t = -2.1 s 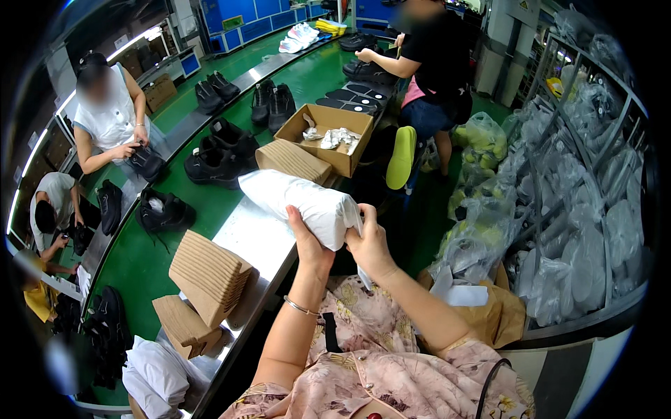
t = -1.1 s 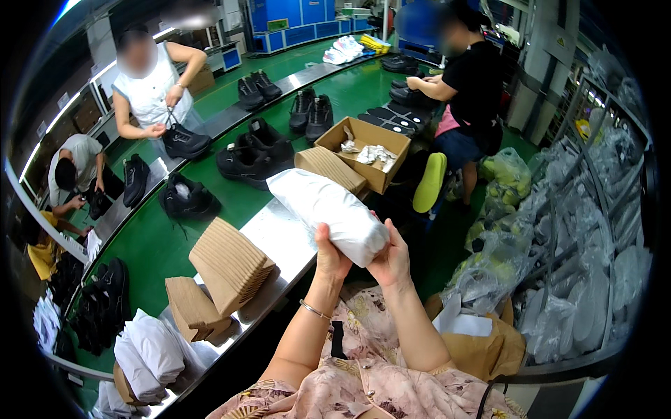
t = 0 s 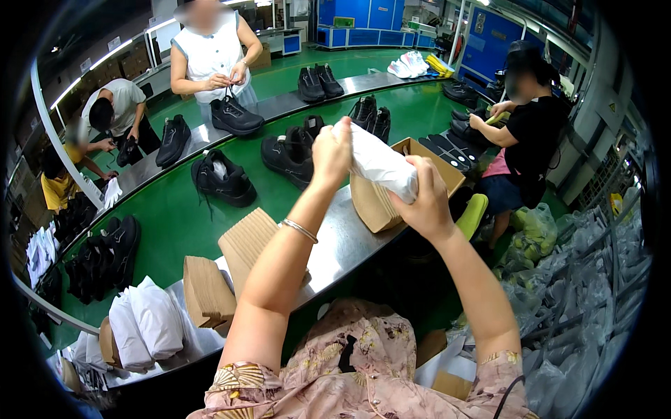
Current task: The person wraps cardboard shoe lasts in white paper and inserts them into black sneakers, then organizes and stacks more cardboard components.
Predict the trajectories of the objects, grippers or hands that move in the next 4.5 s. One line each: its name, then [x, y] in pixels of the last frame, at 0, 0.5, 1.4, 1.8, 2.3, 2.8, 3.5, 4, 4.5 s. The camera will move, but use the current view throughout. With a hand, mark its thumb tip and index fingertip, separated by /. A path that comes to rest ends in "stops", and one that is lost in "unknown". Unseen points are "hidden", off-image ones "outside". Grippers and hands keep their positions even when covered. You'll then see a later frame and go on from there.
paper-wrapped shoe last: [380, 162] [343, 130] [314, 151] [310, 153] [298, 144] stops
brown cardboard shoe last: hidden hidden hidden hidden hidden [263, 254] [359, 223] [412, 308] [400, 319]
white wrapping paper sheet: hidden hidden hidden hidden hidden hidden hidden [478, 356] [442, 375]
black sneaker with loose laces: [223, 179] [223, 179] [223, 179] [223, 179] [224, 112] [218, 122] stops
black sneaker: [329, 147] [330, 157] [310, 155] [310, 158] [305, 154] stops
left hand: [347, 122]/[332, 128] [308, 119]/[297, 123] [310, 136]/[308, 137] [310, 135]/[306, 137] [285, 98]/[276, 83] [277, 233]/[264, 215] [274, 237]/[264, 217] [395, 294]/[396, 295] [387, 305]/[386, 307]
right hand: [393, 186]/[410, 158] [350, 135]/[365, 125] [317, 159]/[320, 150] [314, 159]/[317, 149] [339, 172]/[337, 167] [279, 226]/[275, 235] [385, 222]/[377, 219] [447, 316]/[443, 310] [435, 357]/[435, 361]

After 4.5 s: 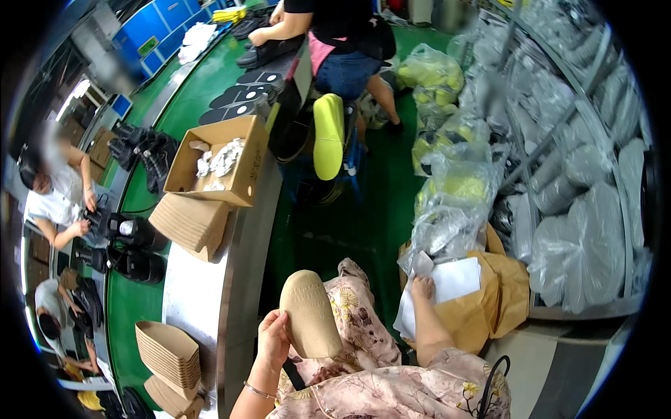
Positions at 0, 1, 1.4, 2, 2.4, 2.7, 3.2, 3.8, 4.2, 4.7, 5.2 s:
brown cardboard shoe last: [309, 314] [265, 279] [234, 299] [223, 309] [213, 265] [182, 276] [183, 295] [184, 295] [162, 298] [157, 306] [154, 302]
white wrapping paper sheet: [440, 288] [288, 309] [247, 327] [227, 351] [200, 325] [164, 320] [166, 337] [164, 335] [136, 338] [128, 345] [125, 342]
left hand: [283, 314]/[285, 315] [261, 283]/[262, 278] [239, 302]/[239, 295] [225, 324]/[226, 302] [161, 327]/[167, 312] [198, 315]/[204, 292] [176, 332]/[197, 292] [170, 327]/[188, 291] [148, 313]/[166, 283] [147, 320]/[161, 284] [147, 324]/[166, 283]
right hand: [418, 276]/[424, 276] [289, 335]/[277, 326] [243, 303]/[229, 279] [238, 337]/[219, 262] [227, 297]/[213, 222] [204, 307]/[170, 261] [210, 284]/[202, 290] [196, 277]/[199, 268] [201, 328]/[195, 282] [196, 313]/[194, 306] [185, 297]/[169, 294]

